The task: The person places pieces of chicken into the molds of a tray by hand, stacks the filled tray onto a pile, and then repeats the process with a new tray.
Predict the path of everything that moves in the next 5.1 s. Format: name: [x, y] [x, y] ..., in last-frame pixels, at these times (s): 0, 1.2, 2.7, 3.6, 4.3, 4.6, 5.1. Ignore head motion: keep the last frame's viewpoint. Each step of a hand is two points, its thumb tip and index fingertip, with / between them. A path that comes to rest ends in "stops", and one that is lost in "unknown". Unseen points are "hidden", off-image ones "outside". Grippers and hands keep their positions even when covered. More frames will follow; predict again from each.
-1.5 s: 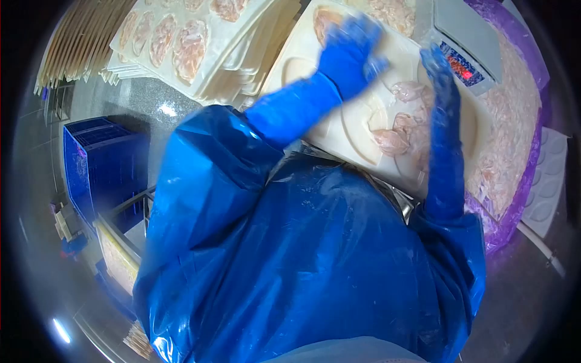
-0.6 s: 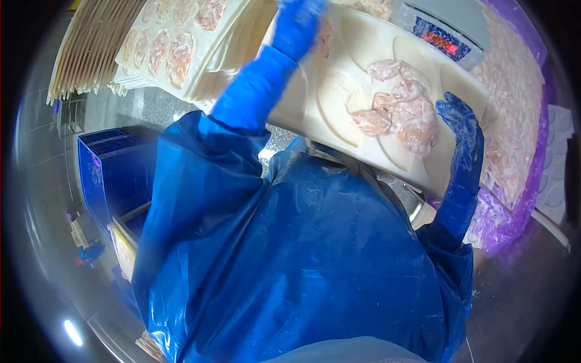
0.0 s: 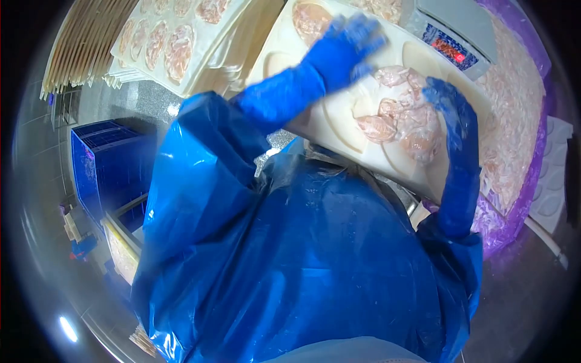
raw chicken piece: [393, 77] [393, 77] [411, 90] [407, 86] [411, 70] [417, 74] [426, 82]
left hand: [372, 68]/[384, 40] [454, 92]/[462, 80] [407, 88]/[409, 74] [399, 75]/[403, 60] [408, 60]/[403, 54] [416, 85]/[431, 61] [420, 121]/[435, 89]
right hand: [440, 103]/[432, 84] [481, 126]/[481, 112] [426, 97]/[428, 80] [435, 91]/[445, 72] [419, 92]/[418, 81] [423, 99]/[426, 80] [442, 136]/[449, 112]

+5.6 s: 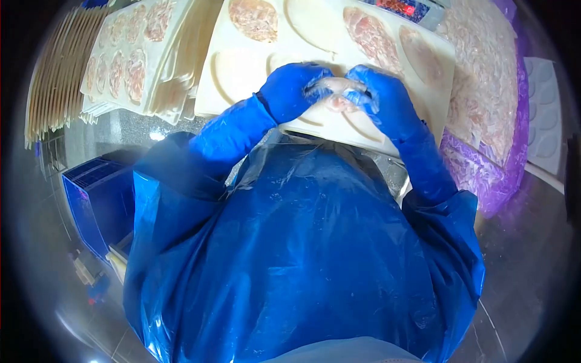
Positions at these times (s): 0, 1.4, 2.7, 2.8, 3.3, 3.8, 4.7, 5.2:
raw chicken piece: [338, 90] [308, 25] [311, 27] [307, 28] [310, 26] [316, 29] stops
left hand: [326, 93]/[329, 76] [279, 29]/[302, 18] [293, 30]/[303, 12] [289, 22]/[297, 10] [290, 31]/[299, 18] [312, 28]/[316, 5] [318, 4]/outside [340, 29]/outside
right hand: [348, 90]/[351, 82] [328, 29]/[315, 25] outside [320, 16]/[308, 5] [330, 25]/[325, 24] [353, 72]/[339, 58] [434, 114]/[428, 98] [434, 103]/[423, 92]

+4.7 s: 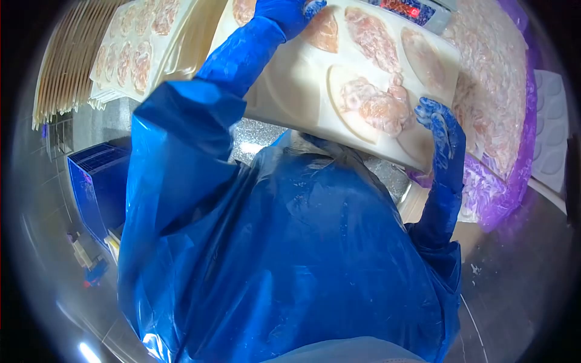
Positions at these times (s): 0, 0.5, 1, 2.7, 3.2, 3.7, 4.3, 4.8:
raw chicken piece: [383, 109] [383, 109] [383, 109] [296, 87] [289, 83] [282, 78] stops
raw chicken piece: [358, 93] [358, 93] [358, 93] [358, 93] [358, 93] [369, 111] [235, 41] [242, 77]
raw chicken piece: hidden hidden hidden [377, 105] [392, 109] [400, 112] [409, 116] [409, 116]
left hand: [319, 4]/outside [340, 29]/outside [337, 52]/[338, 23] [275, 84]/[293, 69] [312, 100]/[328, 73] [364, 103]/[371, 92] [218, 61]/[221, 38] [211, 78]/[226, 63]
right hand: [430, 118]/[425, 101] [431, 107]/[421, 95] [398, 108]/[406, 97] [307, 138]/[303, 106] [393, 113]/[398, 99] [374, 117]/[383, 99] [256, 59]/[249, 44] [246, 86]/[236, 69]

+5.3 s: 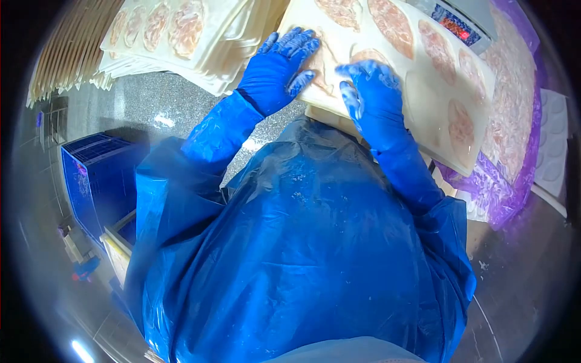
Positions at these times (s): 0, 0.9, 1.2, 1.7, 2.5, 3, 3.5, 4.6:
raw chicken piece: [318, 64] [305, 50] stops
raw chicken piece: [460, 125] [460, 125] [460, 125] [460, 125] [464, 137] [466, 133] [471, 141] [462, 129]
left hand: [312, 71]/[318, 38] [330, 95]/[337, 53] [407, 34]/[404, 4] [417, 56]/[423, 28] [470, 139]/[479, 123] [469, 124]/[468, 118] [468, 133]/[471, 123] [455, 131]/[464, 123]
right hand: [356, 78]/[353, 70] [345, 116]/[336, 95] [373, 118]/[366, 102] [482, 138]/[486, 132] [474, 135]/[477, 126] [478, 141]/[478, 131] [481, 142]/[486, 133] [465, 142]/[470, 134]

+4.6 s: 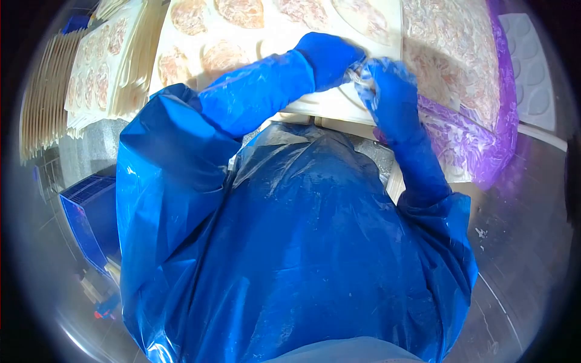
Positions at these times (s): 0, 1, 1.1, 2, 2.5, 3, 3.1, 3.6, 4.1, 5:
raw chicken piece: [358, 71] [355, 79] [356, 74] [349, 62] [361, 85] stops
raw chicken piece: hidden hidden hidden hidden hidden hidden hidden [425, 59] [312, 56] [296, 64]
left hand: [347, 76]/[359, 63] [333, 89]/[347, 68] [348, 109]/[359, 84] [341, 116]/[356, 88] [358, 56]/[355, 44] [368, 104]/[378, 61] [369, 106]/[376, 61] [364, 83]/[373, 47] [289, 65]/[294, 58] [276, 82]/[289, 57]
right hand: [359, 84]/[365, 72] [376, 94]/[366, 72] [371, 65]/[354, 48] [360, 102]/[364, 73] [363, 106]/[376, 78] [416, 90]/[422, 73] [428, 77]/[433, 66] [441, 62]/[437, 57] [323, 49]/[317, 23] [300, 114]/[292, 92]

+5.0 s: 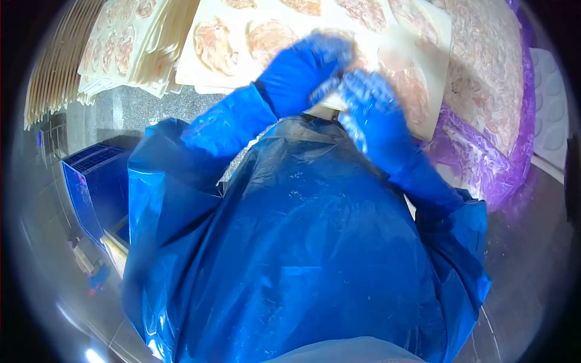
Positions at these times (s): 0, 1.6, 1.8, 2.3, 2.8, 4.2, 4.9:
raw chicken piece: [347, 60] hidden hidden [330, 44] stops
small raw chicken scrap: hidden hidden hidden hidden hidden [444, 88] [483, 94]
left hand: [328, 75]/[346, 53] [379, 86]/[379, 45] [375, 85]/[372, 45] [372, 85]/[371, 46] [413, 64]/[430, 37] [433, 28]/[435, 8] [162, 59]/[163, 40]
right hand: [349, 113]/[345, 89] [446, 99]/[450, 87] [462, 90]/[460, 84] [464, 41]/[459, 28] [436, 69]/[436, 44] [446, 91]/[447, 84] [482, 92]/[481, 80]

